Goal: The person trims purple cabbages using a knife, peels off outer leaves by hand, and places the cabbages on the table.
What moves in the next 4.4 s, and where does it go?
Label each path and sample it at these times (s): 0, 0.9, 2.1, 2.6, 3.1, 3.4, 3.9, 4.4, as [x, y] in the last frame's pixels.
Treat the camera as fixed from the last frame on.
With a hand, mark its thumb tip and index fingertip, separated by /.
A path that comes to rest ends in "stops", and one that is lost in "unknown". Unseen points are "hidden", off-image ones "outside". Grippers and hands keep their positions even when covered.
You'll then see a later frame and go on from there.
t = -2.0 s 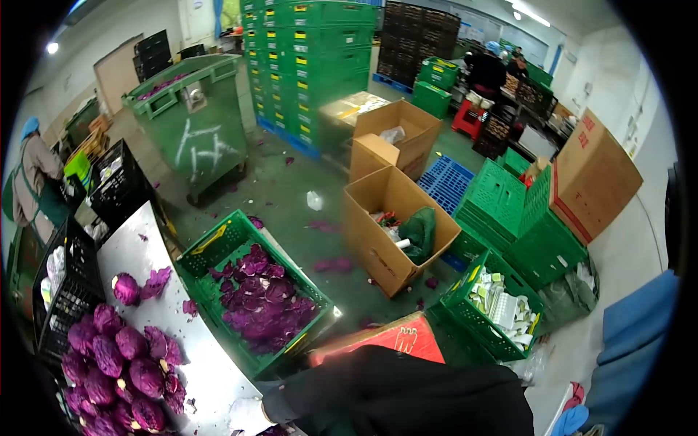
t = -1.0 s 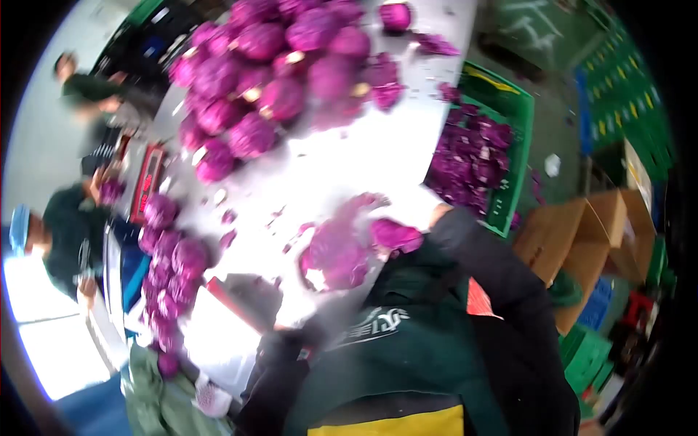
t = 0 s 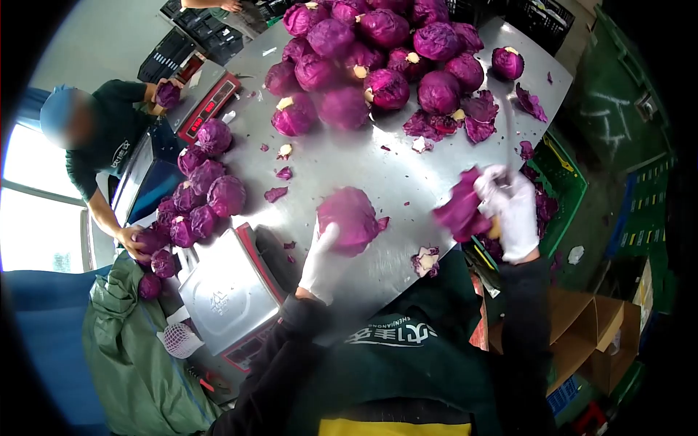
curved knife with wooden handle: [496, 196] [457, 162] [359, 219] [398, 158] [260, 226] [296, 135] [408, 197] [364, 223]
purple cabbage: [348, 220] [331, 219] [338, 242] [316, 248] [267, 260] [233, 255] [128, 254] [164, 250]
left hand: [335, 225]/[343, 205] [349, 242]/[307, 204] [320, 233]/[342, 217] [289, 239]/[324, 228] [253, 248]/[285, 234] [224, 256]/[255, 235] [143, 240]/[133, 246] [162, 242]/[156, 253]
right hand: [468, 185]/[472, 176] [421, 200]/[424, 178] [354, 236]/[350, 209] [373, 174]/[369, 174] [267, 234]/[260, 213] [280, 167]/[281, 156] [389, 197]/[396, 179] [356, 230]/[355, 213]

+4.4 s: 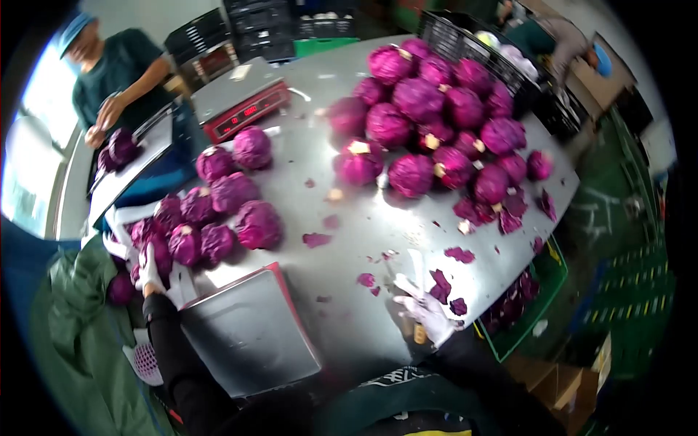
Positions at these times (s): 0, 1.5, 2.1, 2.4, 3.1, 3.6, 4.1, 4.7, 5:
curved knife with wooden handle: [418, 294] [495, 271] [451, 321] [445, 309] [467, 297] [455, 306] [484, 265] [450, 315] [452, 314]
purple cabbage: [156, 259] [276, 280] stops
purple cabbage: [411, 174] [445, 272] [424, 316] [425, 316] [434, 312] [431, 310] [432, 316] [427, 312] [427, 311]
left hand: [152, 247]/[139, 255] [455, 269]/[452, 247] [443, 328]/[424, 292] [441, 330]/[423, 293] [448, 328]/[439, 292] [443, 328]/[441, 291] [443, 336]/[437, 293] [445, 326]/[429, 291] [449, 324]/[418, 290]
right hand: [411, 300]/[407, 282] [494, 279]/[479, 267] [455, 338]/[456, 331] [447, 324]/[446, 320] [469, 319]/[474, 297] [458, 318]/[465, 292] [484, 283]/[482, 271] [452, 326]/[460, 305] [470, 309]/[465, 299]

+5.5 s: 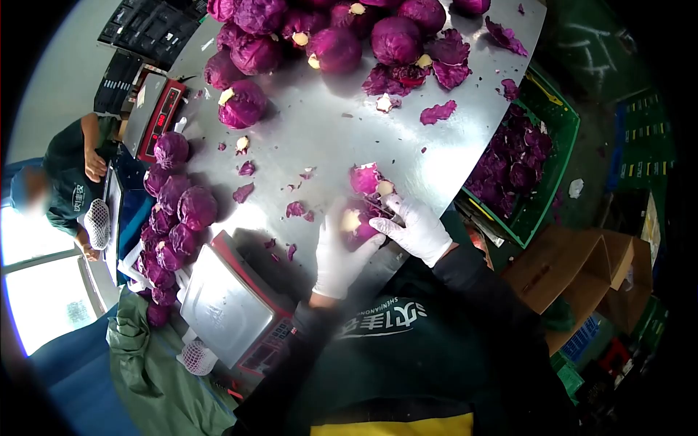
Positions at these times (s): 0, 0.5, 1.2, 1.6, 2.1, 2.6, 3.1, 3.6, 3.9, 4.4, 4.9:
curved knife with wooden handle: [390, 216] [396, 209] [413, 162] [393, 205] [404, 207] [424, 163] [403, 187] [453, 145] [407, 214] [390, 202] [388, 224]
purple cabbage: [359, 222] [353, 220] [364, 203] [356, 220] [372, 218] [370, 219] [355, 207] [338, 228] [344, 221] [371, 218] [372, 221]
wrinkled purple cabbage leaf: hidden [385, 206] [466, 144] stops
large purple cabbage leaf: hidden hidden hidden hidden hidden [406, 193] [447, 132] [439, 107] [447, 106] stops
left hand: [378, 237]/[340, 199] [367, 232]/[337, 197] [366, 229]/[338, 175] [342, 227]/[342, 195] [390, 239]/[356, 188] [381, 230]/[358, 189] [352, 219]/[337, 181] [295, 235]/[324, 192] [302, 218]/[343, 196] [393, 238]/[355, 186] [398, 242]/[355, 188]
right hand: [371, 224]/[378, 202] [383, 224]/[395, 202] [394, 199]/[390, 182] [384, 220]/[388, 199] [384, 223]/[385, 191] [423, 179]/[426, 171] [383, 203]/[398, 157] [415, 168]/[432, 138] [374, 228]/[374, 194] [401, 216]/[392, 186] [402, 237]/[401, 195]

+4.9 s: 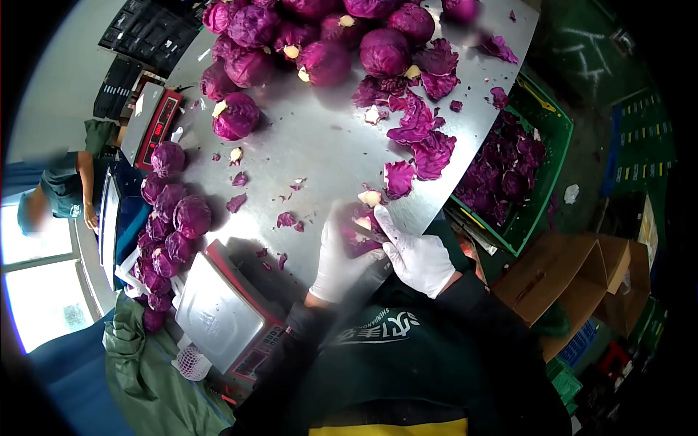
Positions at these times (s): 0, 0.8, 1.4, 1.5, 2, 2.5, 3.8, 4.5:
curved knife with wooden handle: [373, 234] [423, 143] [395, 205] [406, 197] [397, 201] [364, 219] [396, 201] [334, 222]
purple cabbage: [358, 231] [348, 242] [339, 245] [334, 244] [340, 252] [347, 253] [342, 232] [343, 250]
purple leaf piece with pale base: [399, 178] [410, 158] stops
left hand: [384, 252]/[341, 200] [368, 269]/[327, 213] [358, 262]/[317, 215] [355, 263]/[310, 213] [340, 269]/[318, 217] [311, 242]/[340, 216] [366, 261]/[320, 197] [353, 258]/[331, 212]
right hand: [387, 247]/[386, 207] [415, 170]/[423, 150] [388, 214]/[392, 205] [380, 219]/[384, 197] [387, 210]/[383, 187] [366, 270]/[358, 216] [381, 232]/[371, 212] [356, 251]/[342, 219]

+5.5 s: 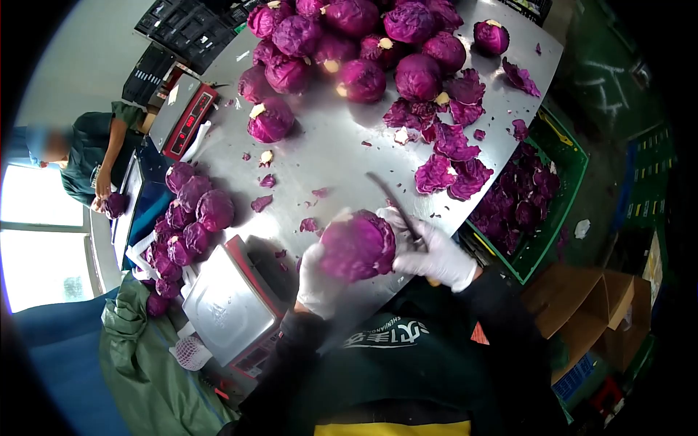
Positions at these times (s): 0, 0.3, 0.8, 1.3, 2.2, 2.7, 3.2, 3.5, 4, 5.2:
curved knife with wooden handle: [404, 220] [401, 247] [408, 219] [422, 156] [310, 218] [315, 177] [255, 265] [279, 148] [328, 194] [453, 194]
purple cabbage: [358, 245] [356, 241] [343, 248] [335, 260] [302, 263] [295, 268] [277, 277] [282, 277] [150, 237] [173, 222]
left hand: [320, 247]/[350, 216] [313, 231]/[350, 214] [312, 237]/[342, 223] [321, 252]/[355, 240] [309, 273]/[309, 251] [277, 266]/[298, 253] [245, 265]/[291, 258] [258, 268]/[271, 258] [151, 225]/[141, 228] [436, 84]/[420, 48]
right hand: [389, 260]/[387, 216] [373, 265]/[384, 213] [387, 236]/[385, 201] [385, 188]/[387, 181] [302, 239]/[288, 210] [307, 203]/[310, 185] [262, 257]/[233, 258] [267, 169]/[269, 176] [322, 219]/[319, 207] [439, 203]/[438, 180]

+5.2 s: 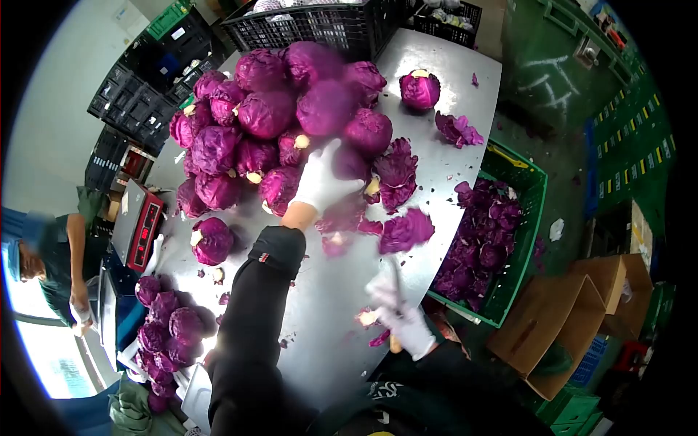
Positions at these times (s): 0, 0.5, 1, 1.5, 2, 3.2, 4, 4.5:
curved knife with wooden handle: [395, 300] [430, 273] [324, 364] [333, 357] hidden [320, 360] [337, 364] [371, 328]
purple cabbage: [347, 169] [332, 286] [301, 365] [304, 359] [307, 365] [317, 357] [310, 370] [311, 370]
cut cabbage stem end: hidden hidden hidden hidden [325, 324] [318, 282] stops
left hand: [360, 183]/[337, 141] [296, 275]/[326, 266] [299, 371]/[276, 353] [300, 362]/[278, 344] [305, 372]/[279, 352] [334, 377]/[290, 345] [331, 391]/[280, 375] [330, 388]/[281, 374]
right hand: [381, 312]/[377, 289] [432, 263]/[432, 244] [338, 379]/[335, 369] [339, 367]/[341, 360] [336, 358]/[335, 350] [339, 367]/[328, 343] [313, 371]/[323, 336] [364, 344]/[362, 338]

